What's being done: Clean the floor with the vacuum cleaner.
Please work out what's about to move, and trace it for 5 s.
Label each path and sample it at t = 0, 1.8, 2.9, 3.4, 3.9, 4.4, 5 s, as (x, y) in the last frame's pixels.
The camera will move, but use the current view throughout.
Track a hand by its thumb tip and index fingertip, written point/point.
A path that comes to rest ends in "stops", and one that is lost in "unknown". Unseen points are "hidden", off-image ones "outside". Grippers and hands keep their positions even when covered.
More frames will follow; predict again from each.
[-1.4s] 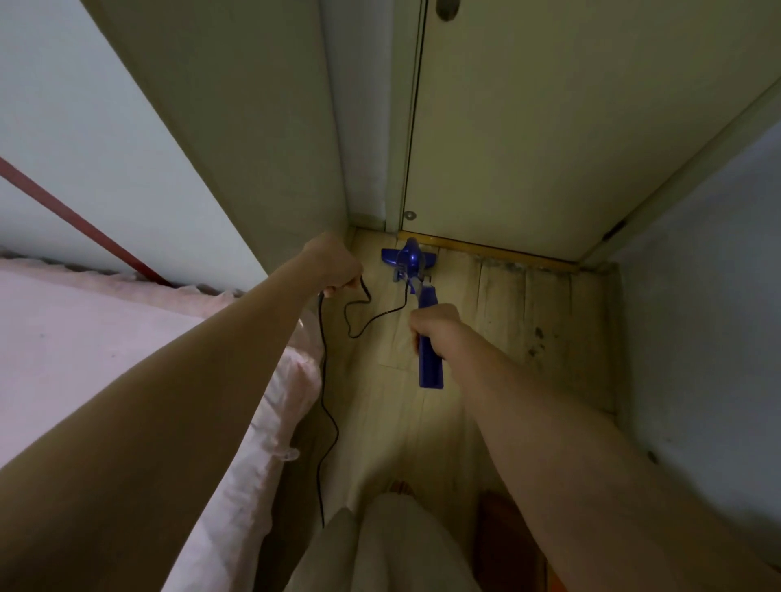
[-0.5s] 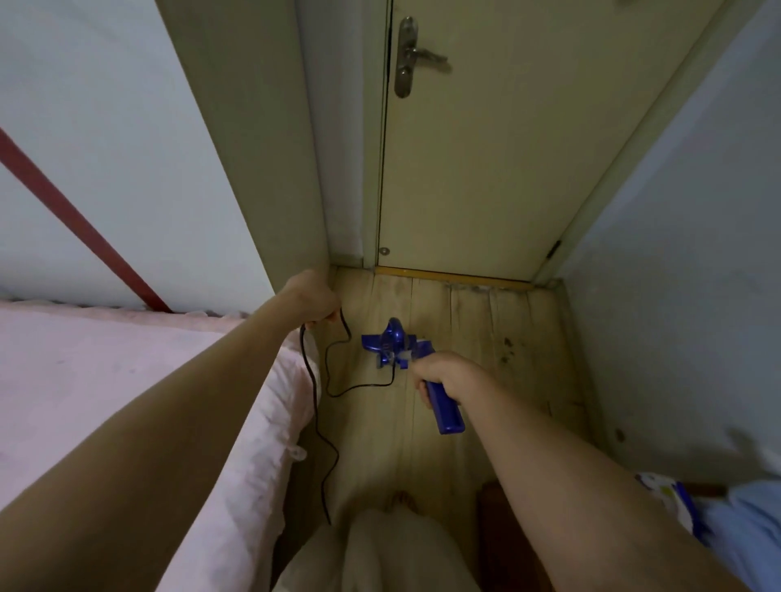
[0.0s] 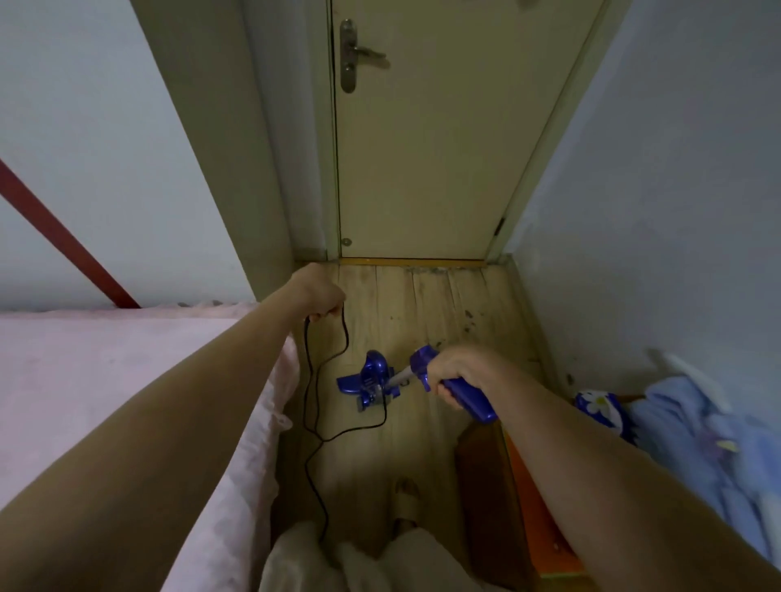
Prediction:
blue stick vacuum cleaner: (393, 380) (389, 275) (403, 423) (395, 339) (392, 246) (391, 239) (396, 309)
black power cord: (310, 372) (337, 343) (322, 457) (331, 399) (353, 298) (349, 288) (340, 321)
left hand: (335, 302)/(333, 312) (336, 293)/(337, 302) (332, 361)/(334, 382) (336, 331)/(340, 347) (353, 256)/(359, 264) (348, 247)/(355, 251) (356, 266)/(359, 275)
right hand: (440, 388)/(431, 382) (411, 306)/(406, 304) (430, 458)/(429, 458) (399, 378)/(399, 374) (395, 270)/(397, 270) (408, 270)/(410, 269) (428, 340)/(424, 337)

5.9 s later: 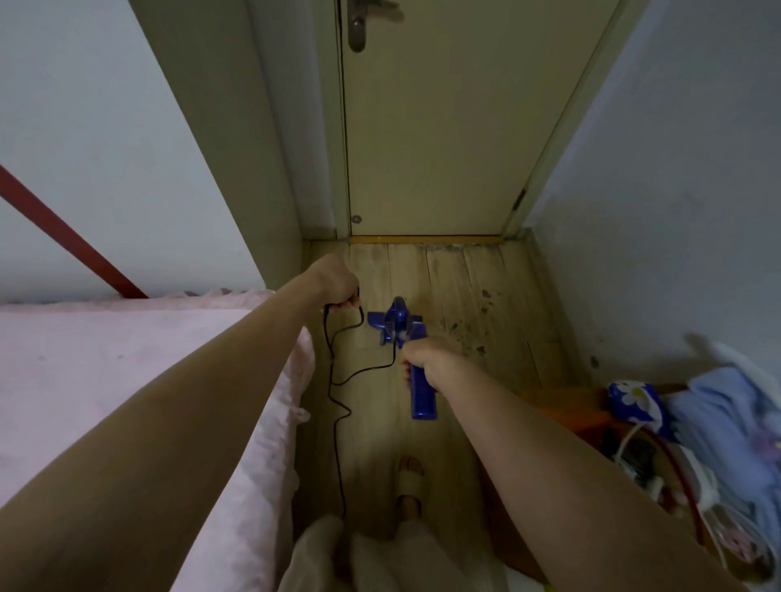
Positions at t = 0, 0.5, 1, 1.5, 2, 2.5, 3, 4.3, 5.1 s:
blue stick vacuum cleaner: (405, 330) (417, 241) (421, 209) (428, 238) (421, 312) (419, 330) (428, 243) (448, 204) (443, 199)
black power cord: (331, 372) (359, 268) (369, 248) (368, 254) (348, 324) (347, 347) (369, 286) (405, 242) (394, 233)
left hand: (354, 288)/(356, 303) (373, 215)/(378, 224) (375, 196)/(378, 209) (379, 202)/(383, 206) (366, 250)/(369, 260) (365, 275)/(367, 289) (385, 228)/(390, 231) (417, 197)/(420, 207) (401, 190)/(406, 196)
right hand: (401, 363)/(399, 363) (414, 273)/(413, 274) (426, 240)/(428, 240) (448, 269)/(449, 269) (433, 343)/(432, 340) (414, 367)/(412, 365) (418, 270)/(418, 268) (456, 234)/(460, 236) (452, 230)/(454, 230)

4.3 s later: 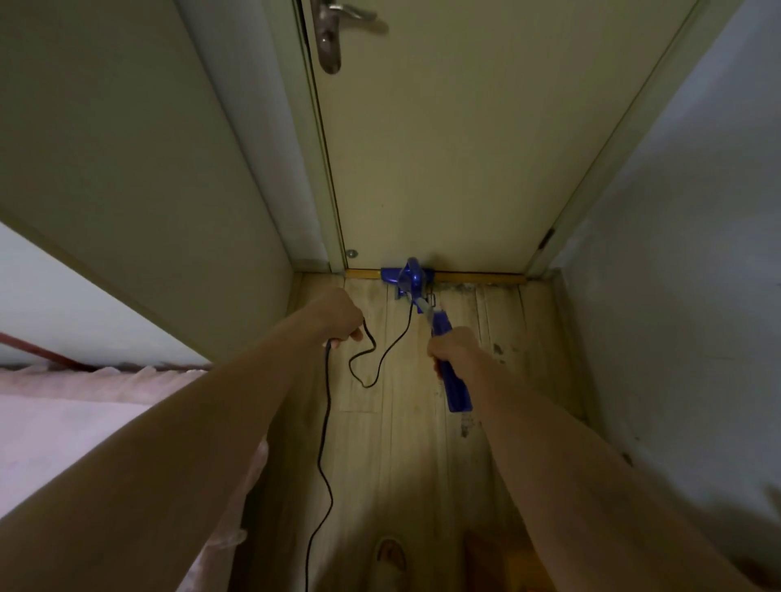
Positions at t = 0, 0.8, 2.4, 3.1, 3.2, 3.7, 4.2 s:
blue stick vacuum cleaner: (422, 300) (415, 294) (341, 501) (436, 304) (437, 299) (431, 319) (369, 467)
black power cord: (328, 397) (307, 389) outside (303, 388) (310, 379) (322, 386) (234, 510)
left hand: (356, 318)/(359, 336) (331, 310)/(332, 326) (191, 474)/(175, 503) (334, 309)/(332, 325) (341, 299)/(337, 311) (354, 310)/(352, 324) (273, 405)/(265, 428)
right hand: (428, 350)/(437, 346) (422, 346)/(429, 338) (324, 575)/(324, 564) (437, 370)/(444, 367) (442, 361)/(445, 360) (428, 375)/(432, 371) (369, 565)/(376, 545)

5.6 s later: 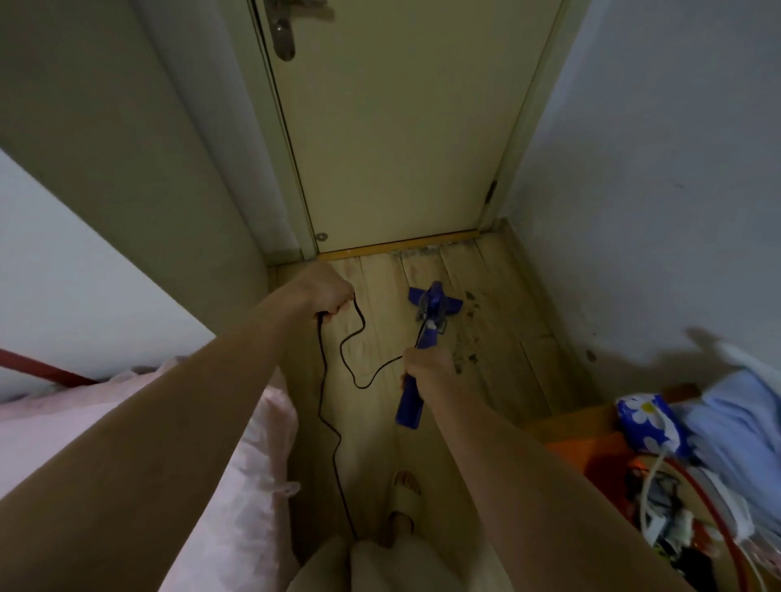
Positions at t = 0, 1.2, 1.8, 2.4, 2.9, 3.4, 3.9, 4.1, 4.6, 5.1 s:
blue stick vacuum cleaner: (431, 322) (443, 279) (404, 297) (446, 241) (503, 195) (508, 194) (490, 242) (483, 257) (502, 231) (551, 185)
black power cord: (325, 372) (379, 297) (332, 310) (357, 260) (435, 208) (438, 203) (417, 229) (416, 239) (411, 236) (491, 211)
left hand: (348, 292)/(348, 303) (392, 236)/(400, 243) (363, 242)/(367, 251) (383, 212)/(383, 212) (457, 163)/(458, 172) (462, 158)/(463, 165) (447, 170)/(451, 182) (445, 186)/(445, 185) (439, 188)/(441, 189) (502, 169)/(508, 166)
right hand: (407, 361)/(411, 359) (441, 320)/(446, 318) (374, 318)/(395, 314) (417, 262)/(425, 263) (501, 233)/(504, 234) (517, 233)/(519, 233) (515, 284)/(513, 283) (496, 303)/(499, 299) (498, 272)/(502, 270) (574, 216)/(579, 215)

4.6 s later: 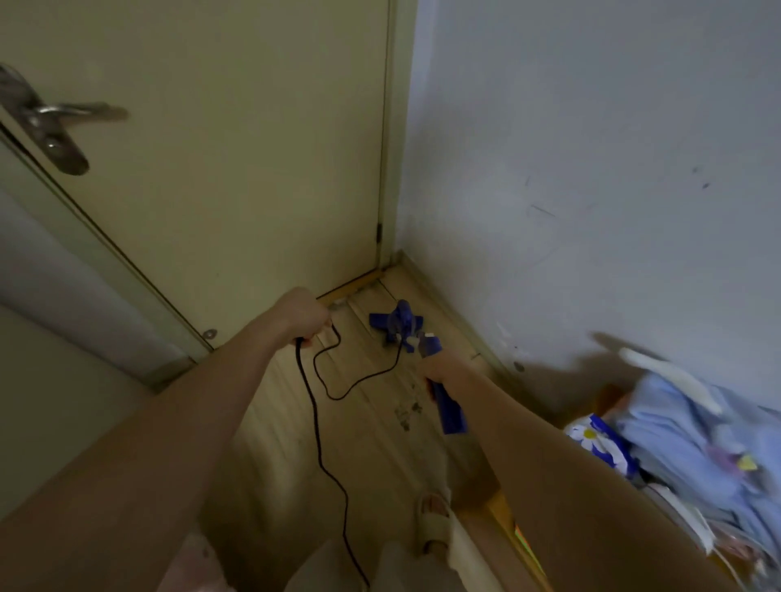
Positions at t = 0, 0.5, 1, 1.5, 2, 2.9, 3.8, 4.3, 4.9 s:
blue stick vacuum cleaner: (412, 334) (440, 251) (452, 250) (438, 291) (362, 400) outside outside (397, 432) (393, 459)
black power cord: (312, 400) (394, 318) (412, 317) (370, 356) (275, 469) outside outside (319, 541) (295, 537)
left hand: (327, 322)/(329, 329) (388, 262)/(394, 261) (403, 269)/(407, 269) (360, 293)/(363, 298) (275, 376)/(288, 383) outside outside (320, 439)/(332, 445) (323, 437)/(333, 448)
right hand: (425, 387)/(428, 379) (474, 278)/(478, 277) (486, 286)/(489, 282) (447, 329)/(448, 327) (364, 466)/(369, 450) outside outside (396, 499)/(413, 491) (390, 533)/(407, 518)

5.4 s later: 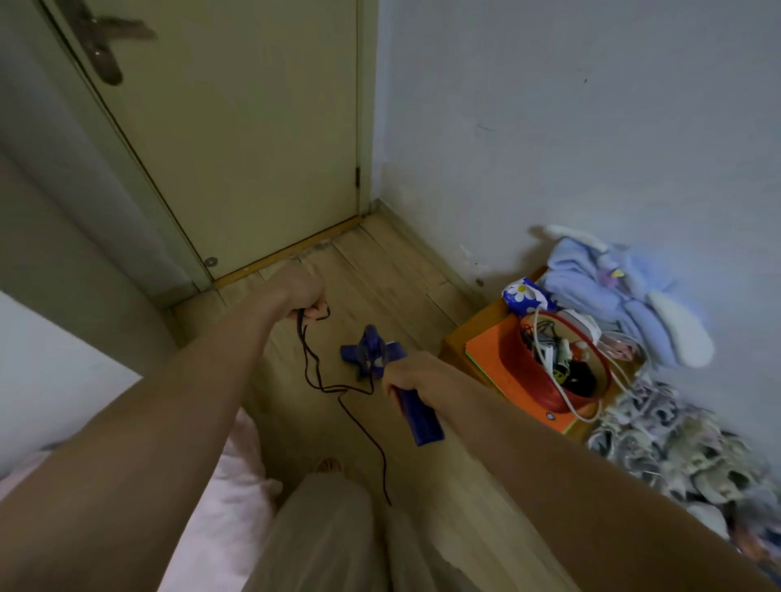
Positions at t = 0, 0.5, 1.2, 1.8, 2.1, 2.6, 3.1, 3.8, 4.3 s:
blue stick vacuum cleaner: (383, 360) (397, 362) (341, 264) (331, 208) (335, 174) (330, 149) (298, 125) (305, 110) (278, 109)
black power cord: (320, 382) (322, 421) (277, 305) (236, 237) (248, 194) (269, 149) (253, 108) (245, 82) (235, 76)
left hand: (319, 289)/(327, 304) (317, 320)/(330, 335) (267, 235)/(276, 243) (233, 176)/(234, 179) (244, 139)/(247, 147) (264, 98)/(263, 103) (267, 69)/(267, 71) (265, 52)/(260, 48) (259, 52)/(254, 49)
right hand: (385, 393)/(393, 381) (424, 401)/(424, 399) (359, 297)/(359, 296) (329, 241)/(330, 238) (328, 203)/(334, 204) (329, 173)/(339, 176) (291, 142)/(296, 145) (278, 121)/(292, 132) (255, 117)/(270, 128)

